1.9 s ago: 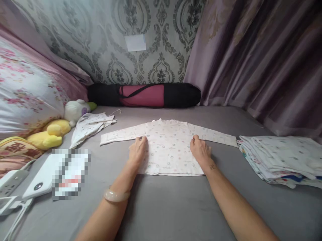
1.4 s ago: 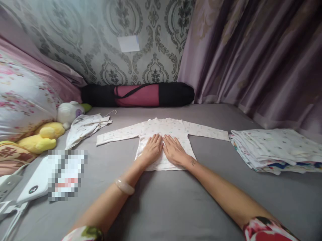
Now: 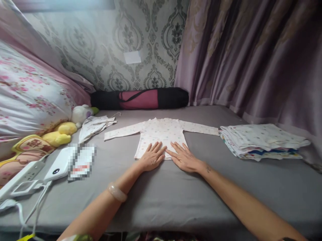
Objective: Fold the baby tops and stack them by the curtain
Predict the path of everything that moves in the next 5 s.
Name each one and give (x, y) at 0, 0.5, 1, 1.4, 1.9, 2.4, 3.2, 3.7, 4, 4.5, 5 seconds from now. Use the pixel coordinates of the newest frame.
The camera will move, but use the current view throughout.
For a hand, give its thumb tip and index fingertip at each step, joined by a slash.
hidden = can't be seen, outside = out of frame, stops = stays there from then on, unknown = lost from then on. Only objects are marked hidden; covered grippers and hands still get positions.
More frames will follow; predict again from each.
left hand: (164, 156)/(166, 147) (161, 144)/(164, 145) (171, 147)/(165, 138) (171, 147)/(166, 138) (160, 141)/(155, 135) (162, 142)/(153, 137) (160, 144)/(149, 138) (157, 144)/(150, 138) (158, 141)/(151, 135) stops
right hand: (172, 157)/(166, 150) (174, 156)/(168, 156) (163, 127)/(166, 123) (163, 123)/(167, 119) (156, 126)/(157, 120) (147, 124)/(151, 119) (142, 128)/(145, 122) (143, 124)/(145, 122) (158, 129)/(161, 124) (167, 123)/(173, 119) (165, 134)/(165, 127)

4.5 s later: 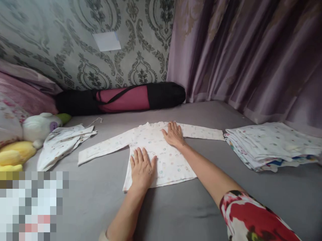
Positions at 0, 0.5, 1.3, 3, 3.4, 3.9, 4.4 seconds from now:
left hand: (154, 159)/(143, 150) (155, 159)/(143, 149) (153, 180)/(151, 164) (176, 142)/(178, 138) (178, 136)/(179, 128) (180, 137)/(179, 125) (181, 138)/(179, 127)
right hand: (163, 130)/(169, 123) (162, 146)/(161, 136) (172, 199)/(159, 182) unknown

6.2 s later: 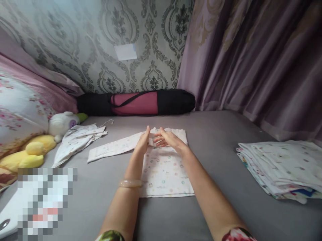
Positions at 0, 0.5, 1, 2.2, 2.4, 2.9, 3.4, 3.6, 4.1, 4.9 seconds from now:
right hand: (161, 127)/(154, 135) (191, 126)/(186, 126) (170, 137)/(176, 131) (172, 137)/(182, 132) (171, 137)/(181, 132) (187, 142)/(189, 136) (176, 139)/(179, 132) (172, 133)/(178, 128) (171, 132)/(179, 128) (162, 136)/(168, 129)

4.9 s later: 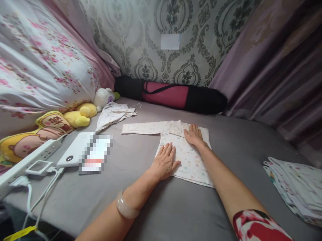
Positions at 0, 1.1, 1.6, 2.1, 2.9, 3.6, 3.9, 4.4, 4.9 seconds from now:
left hand: (180, 161)/(175, 148) (161, 144)/(167, 141) (133, 127)/(125, 127) (133, 119)/(130, 118) (159, 106)/(152, 105) (164, 115)/(164, 115) (169, 130)/(170, 122) (171, 130)/(169, 123) (172, 127)/(170, 122)
right hand: (186, 129)/(192, 125) (164, 129)/(167, 123) (162, 129)/(166, 123) (164, 128)/(165, 123) (176, 117)/(172, 117) (190, 125)/(186, 123) (193, 124)/(191, 122) (198, 134)/(198, 123) (193, 127)/(195, 122)

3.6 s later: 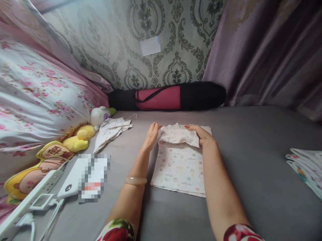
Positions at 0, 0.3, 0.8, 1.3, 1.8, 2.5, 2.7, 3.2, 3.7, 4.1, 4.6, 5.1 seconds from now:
left hand: (157, 123)/(158, 122) (167, 137)/(167, 128) (168, 137)/(166, 129) (169, 134)/(167, 128) (172, 139)/(169, 131) (181, 152)/(174, 140) (183, 157)/(175, 145) (181, 158)/(172, 146) (181, 158)/(169, 146) (167, 155)/(163, 141) (167, 154)/(164, 139) (176, 156)/(171, 144)
right hand: (187, 128)/(183, 126) (191, 125)/(189, 124) (199, 135)/(198, 123) (192, 128)/(194, 122) (186, 128)/(192, 124) (189, 134)/(190, 126) (187, 139)/(186, 132) (176, 138)/(176, 130) (168, 138)/(169, 130) (162, 136)/(162, 129) (163, 133)/(163, 128) (169, 132)/(172, 126)

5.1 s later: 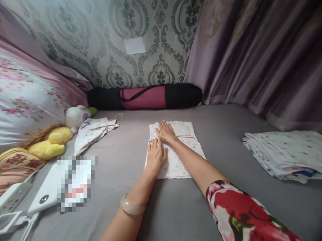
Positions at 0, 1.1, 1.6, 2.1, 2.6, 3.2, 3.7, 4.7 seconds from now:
left hand: (165, 149)/(159, 139) (166, 149)/(161, 141) (165, 148)/(159, 139) (168, 131)/(165, 125) (170, 131)/(167, 126) (163, 130)/(159, 125) (164, 150)/(163, 140) (173, 200)/(178, 177)
right hand: (157, 129)/(160, 123) (180, 128)/(181, 121) (181, 131)/(180, 124) (174, 133)/(171, 127) (173, 130)/(171, 125) (181, 129)/(183, 123) (186, 146)/(183, 136) (202, 196)/(188, 179)

